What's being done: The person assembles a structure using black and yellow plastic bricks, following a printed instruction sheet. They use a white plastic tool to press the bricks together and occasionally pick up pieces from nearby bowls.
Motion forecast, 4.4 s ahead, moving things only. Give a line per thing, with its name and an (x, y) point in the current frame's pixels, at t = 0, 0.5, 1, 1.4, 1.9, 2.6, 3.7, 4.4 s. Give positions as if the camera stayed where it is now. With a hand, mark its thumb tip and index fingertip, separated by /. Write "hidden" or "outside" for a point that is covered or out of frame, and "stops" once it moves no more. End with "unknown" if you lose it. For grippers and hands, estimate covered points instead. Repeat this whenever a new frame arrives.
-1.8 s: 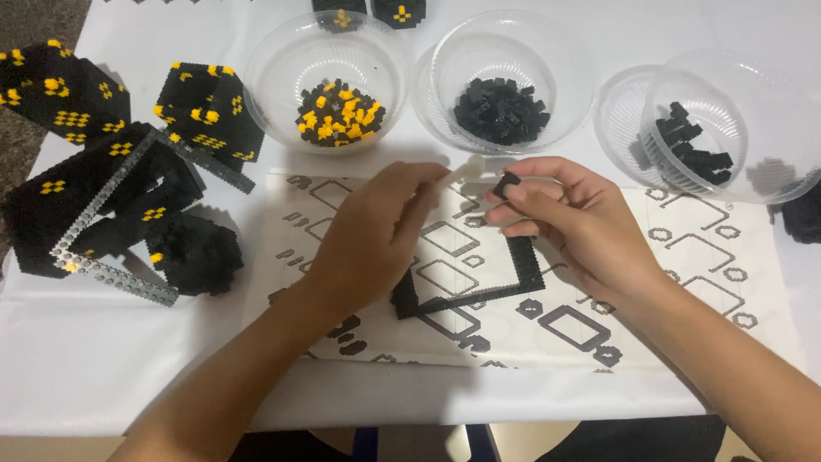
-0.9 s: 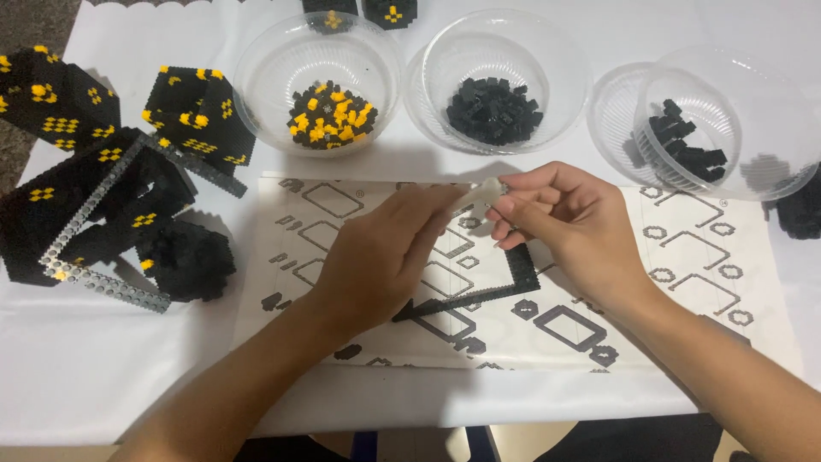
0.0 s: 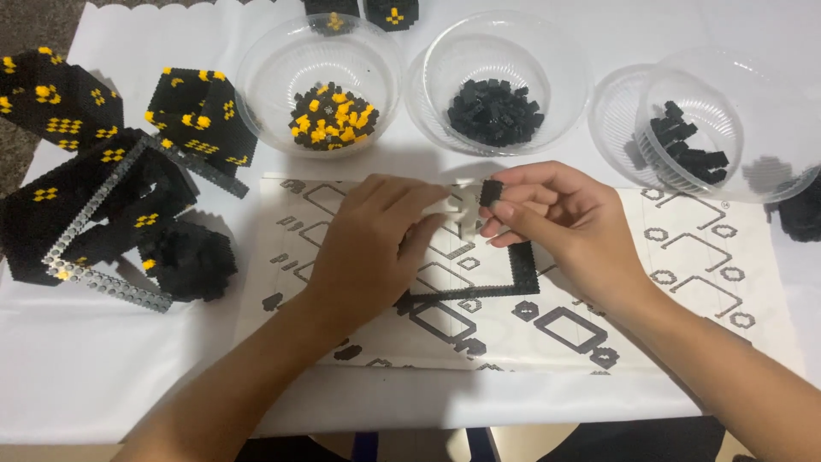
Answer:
white plastic mini hammer: (459, 203) (446, 218) (441, 218) (443, 222) (445, 224) hidden hidden hidden
small black brick piece: (490, 193) (481, 224) (477, 223) (481, 222) (483, 226) (473, 220) (482, 224) (474, 218)
left hand: (439, 217)/(447, 190) (483, 241)/(469, 190) (471, 232)/(476, 199) (474, 233)/(475, 202) (475, 238)/(474, 204) (477, 229)/(458, 201) (474, 231)/(470, 217) (470, 224)/(469, 206)
right hand: (502, 212)/(493, 183) (493, 232)/(487, 225) (491, 232)/(480, 197) (497, 230)/(484, 208) (496, 229)/(484, 212) (489, 240)/(479, 205) (494, 245)/(489, 223) (491, 229)/(477, 208)

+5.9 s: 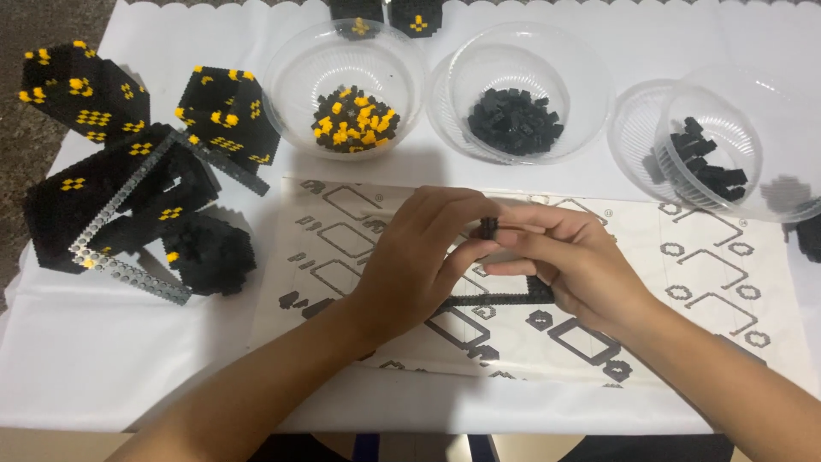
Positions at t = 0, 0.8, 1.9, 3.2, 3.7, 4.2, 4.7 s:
white plastic mini hammer: hidden (482, 212) (490, 228) hidden hidden hidden hidden
small black brick piece: (488, 228) (503, 248) (501, 240) (496, 238) stops
left hand: (488, 237)/(496, 213) (485, 245)/(508, 244) (488, 242)/(493, 217) (489, 251)/(502, 218) (481, 246)/(495, 217) (472, 242)/(485, 213) (473, 244)/(486, 210)
right hand: (502, 237)/(481, 216) (511, 249)/(491, 255) (498, 260)/(492, 271) (513, 239)/(508, 223) (507, 240)/(505, 215) (494, 252)/(493, 214) (496, 250)/(492, 213)

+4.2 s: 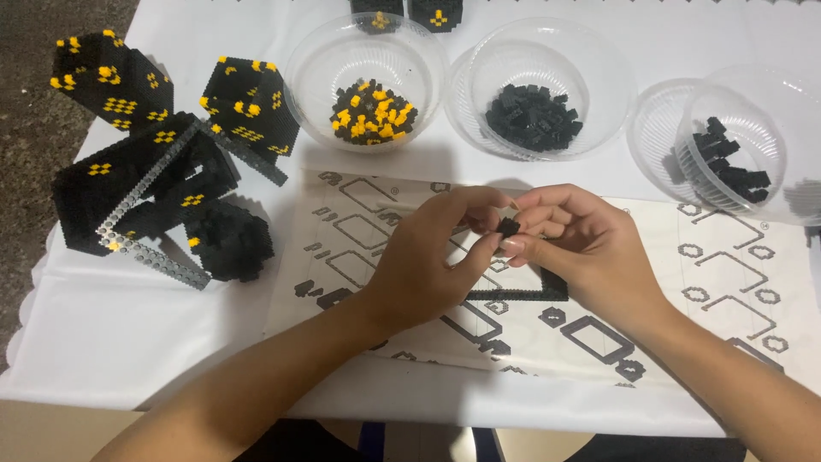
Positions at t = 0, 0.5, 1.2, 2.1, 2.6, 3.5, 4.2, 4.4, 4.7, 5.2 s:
white plastic mini hammer: hidden hidden hidden hidden hidden hidden hidden hidden (519, 210) (486, 218)
small black brick piece: (508, 227) (508, 228) (515, 226) (509, 225) (510, 221) (513, 230) (510, 224) (516, 227) (517, 227) (548, 182)
left hand: (490, 236)/(504, 206) (490, 237)/(505, 203) (499, 235)/(520, 211) (498, 236)/(507, 215) (500, 232)/(498, 198) (504, 235)/(502, 217) (503, 232)/(503, 213) (503, 231)/(506, 211) (496, 227)/(508, 204) (473, 193)/(481, 164)
right hand: (510, 246)/(510, 208) (512, 244)/(509, 207) (520, 239)/(512, 205) (520, 234)/(510, 214) (519, 239)/(525, 213) (514, 238)/(516, 288) (517, 230)/(502, 270) (519, 231)/(505, 267) (530, 224)/(511, 261) (560, 196)/(537, 191)

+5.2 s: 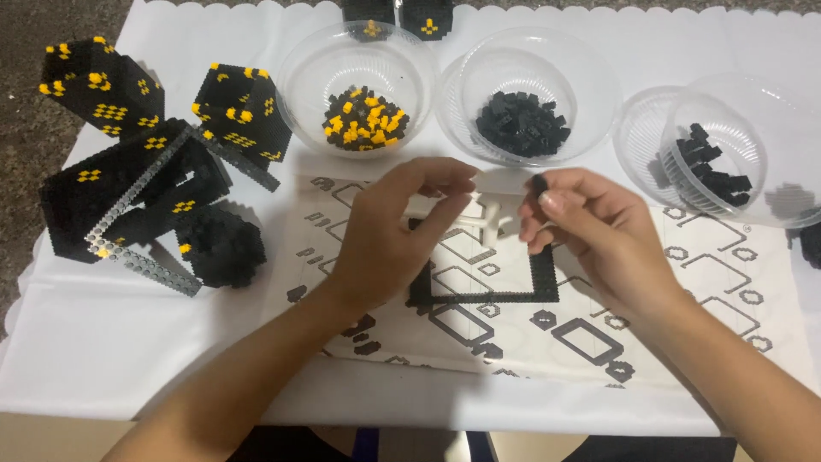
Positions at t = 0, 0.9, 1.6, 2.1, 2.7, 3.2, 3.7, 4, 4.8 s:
white plastic mini hammer: (477, 222) (475, 196) (472, 195) (481, 199) (481, 203) (504, 204) (500, 205) (502, 201) (513, 201)
small black brick piece: (538, 186) (487, 237) (488, 228) (492, 231) (507, 214) (519, 218) (511, 218) stops
left hand: (464, 198)/(472, 170) (481, 222)/(473, 206) (479, 222)/(470, 211) (481, 222)/(475, 220) (461, 221)/(463, 198) (471, 226)/(498, 198) (463, 229)/(495, 200) (463, 225)/(498, 192) (459, 218)/(508, 190)
right hand: (548, 200)/(527, 195) (497, 249)/(489, 236) (498, 248)/(504, 219) (502, 246)/(496, 222) (516, 221)/(505, 205) (529, 215)/(509, 211) (527, 215)/(504, 210) (529, 217)/(509, 217) (523, 214)/(517, 236)

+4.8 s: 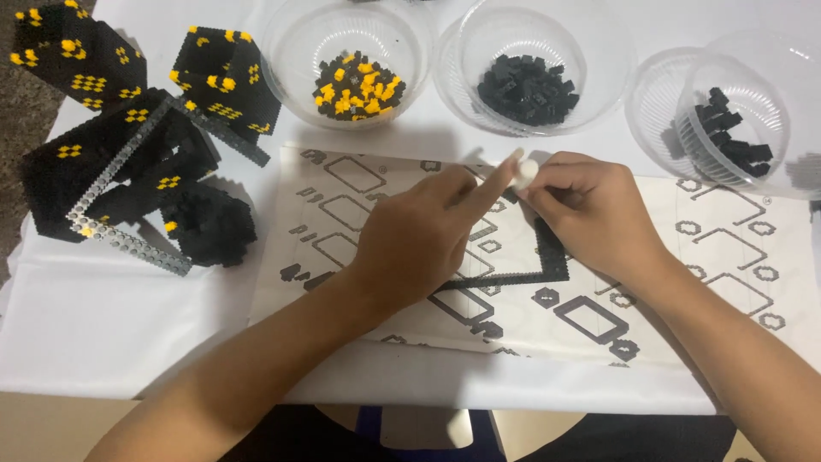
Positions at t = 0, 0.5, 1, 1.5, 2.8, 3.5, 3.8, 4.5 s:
white plastic mini hammer: (516, 173) (481, 171) (488, 171) (487, 169) (490, 174) hidden hidden hidden
left hand: (458, 192)/(509, 161) (443, 189)/(470, 155) (493, 203)/(497, 166) (484, 194)/(489, 168) (489, 203)/(485, 170) (502, 209)/(496, 189) (503, 208)/(489, 184) (497, 204)/(486, 185)
right hand: (526, 188)/(519, 211) (531, 175)/(514, 161) (515, 191)/(513, 163) (516, 195)/(509, 162) (509, 212)/(500, 183) (516, 203)/(517, 252) (512, 196)/(523, 253) (519, 192)/(529, 248)

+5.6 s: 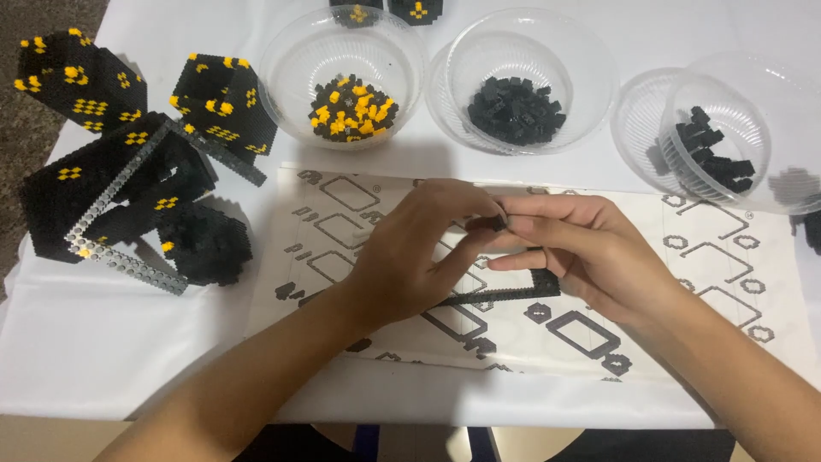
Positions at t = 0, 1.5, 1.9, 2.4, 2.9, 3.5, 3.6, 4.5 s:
left hand: (488, 230)/(494, 217) (492, 230)/(494, 207) (492, 232)/(489, 218) (493, 225)/(494, 207) (491, 226)/(494, 204) (490, 224)/(500, 209) (457, 212)/(476, 180) (431, 223)/(445, 205)
right hand: (519, 227)/(491, 203) (517, 221)/(500, 210) (517, 222)/(499, 212) (526, 218)/(513, 201) (510, 238)/(501, 201) (498, 246)/(500, 213) (496, 236)/(496, 204) (479, 259)/(477, 190)

